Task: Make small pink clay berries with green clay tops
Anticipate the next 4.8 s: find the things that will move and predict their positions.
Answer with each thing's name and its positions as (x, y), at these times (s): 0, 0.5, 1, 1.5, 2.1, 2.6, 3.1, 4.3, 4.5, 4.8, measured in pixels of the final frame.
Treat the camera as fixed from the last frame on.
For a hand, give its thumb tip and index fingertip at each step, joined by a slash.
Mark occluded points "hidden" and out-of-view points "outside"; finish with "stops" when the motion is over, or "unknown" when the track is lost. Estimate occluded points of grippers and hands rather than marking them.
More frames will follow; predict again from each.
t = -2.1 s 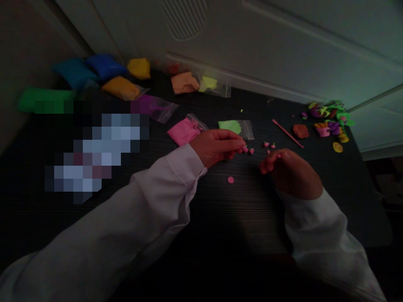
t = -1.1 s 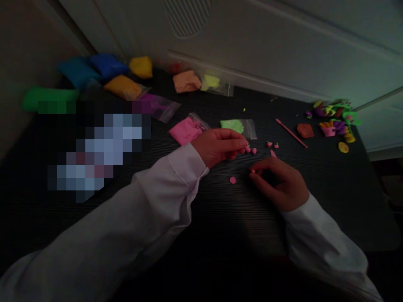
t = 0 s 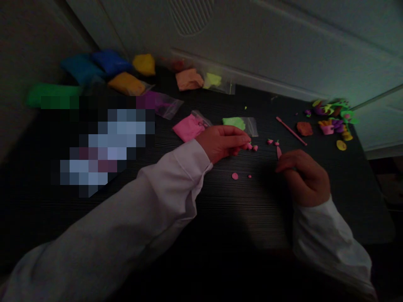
left hand: (249, 141)/(250, 140) (249, 141)/(250, 141) (250, 141)/(250, 141) (248, 146)/(252, 144) (257, 156)/(259, 156) (255, 156)/(259, 153) (255, 156)/(259, 153) (255, 153)/(258, 151) (257, 155)/(257, 148) (259, 157)/(252, 151)
right hand: (284, 171)/(277, 174) (317, 165)/(315, 166) (307, 172)/(305, 170) (272, 149)/(276, 153) (257, 156)/(263, 161) (258, 155)/(264, 161) (257, 154)/(264, 161) (258, 151)/(262, 158) stops

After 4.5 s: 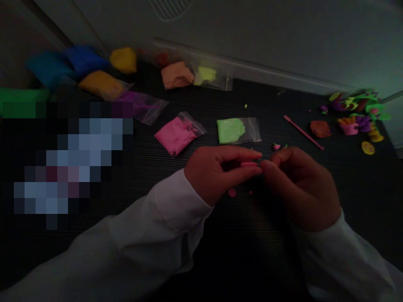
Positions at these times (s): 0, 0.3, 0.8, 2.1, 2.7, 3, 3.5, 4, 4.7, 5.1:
pink clay lump: (249, 164) (251, 165) (250, 163) (246, 162) (245, 161) (245, 161) (246, 161) (239, 150) hidden hidden
left hand: (260, 170)/(260, 159) (263, 174)/(253, 164) (262, 172)/(253, 162) (257, 168)/(258, 170) (255, 166)/(256, 166) (255, 167)/(258, 167) (254, 166)/(258, 164) (249, 153)/(247, 152) (252, 147)/(246, 151) (255, 148)/(247, 152)
right hand: (261, 166)/(269, 172) (260, 166)/(269, 172) (260, 168)/(271, 174) (262, 167)/(268, 173) (262, 168)/(268, 174) (264, 166)/(271, 173) (263, 168)/(261, 161) (273, 162)/(273, 160) (257, 193)/(264, 196) (247, 197)/(262, 201)

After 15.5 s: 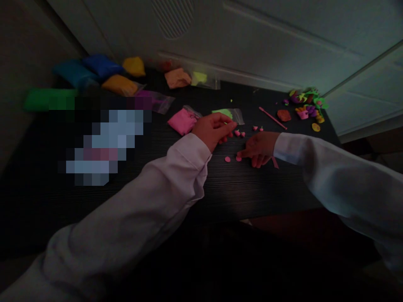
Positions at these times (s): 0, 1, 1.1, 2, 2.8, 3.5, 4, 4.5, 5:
flat pink clay disc: (227, 159) (227, 159) (227, 159) (227, 159) (227, 159) (227, 159) (227, 159) (228, 159) (239, 147)
small pink clay piece: (239, 159) (238, 158) (238, 159) (237, 158) (237, 158) (237, 159) (230, 159) (232, 158) (243, 148)
left hand: (236, 126)/(234, 126) (236, 126)/(234, 126) (236, 126)/(234, 126) (236, 124)/(233, 126) (236, 124)/(233, 125) (238, 123)/(234, 124) (236, 123)/(234, 126) (236, 124)/(234, 126) (238, 140)/(233, 145)
right hand: (234, 158)/(250, 158) (235, 162)/(251, 158) (236, 160)/(252, 158) (242, 153)/(235, 154) (244, 160)/(239, 159) (244, 161)/(239, 159) (238, 164)/(231, 160) (239, 163)/(233, 159) (250, 159)/(245, 147)

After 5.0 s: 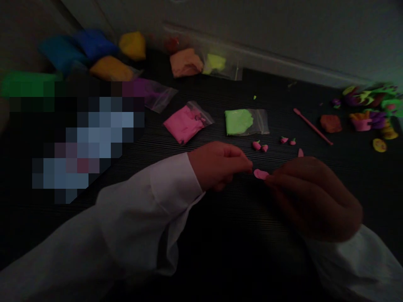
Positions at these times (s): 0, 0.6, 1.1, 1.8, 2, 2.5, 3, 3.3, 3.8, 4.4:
pink clay lump: hidden (234, 162) (231, 161) (230, 161) (230, 161) (231, 161) (232, 160) (234, 163) (219, 142) (233, 149)
flat pink clay disc: (258, 174) (259, 170) (262, 168) (263, 167) (263, 167) (265, 167) (267, 168) (265, 171) (240, 187) (240, 187)
small pink clay piece: (264, 175) (267, 171) (269, 169) (270, 168) (270, 168) (270, 168) (270, 168) (268, 171) (244, 187) (245, 186)
left hand: (258, 163)/(250, 169) (270, 169)/(260, 176) (263, 168)/(260, 173) (263, 169)/(263, 173) (262, 168)/(263, 173) (266, 171)/(262, 174) (268, 169)/(260, 173) (267, 176)/(261, 176) (240, 117)/(248, 134) (227, 100)/(264, 122)
right hand: (273, 192)/(269, 181) (275, 184)/(279, 158) (272, 177)/(270, 170) (274, 175)/(273, 170) (273, 174)/(272, 169) (272, 173)/(271, 168) (273, 175)/(271, 166) (269, 177)/(268, 172) (249, 188)/(246, 183) (258, 175)/(254, 162)

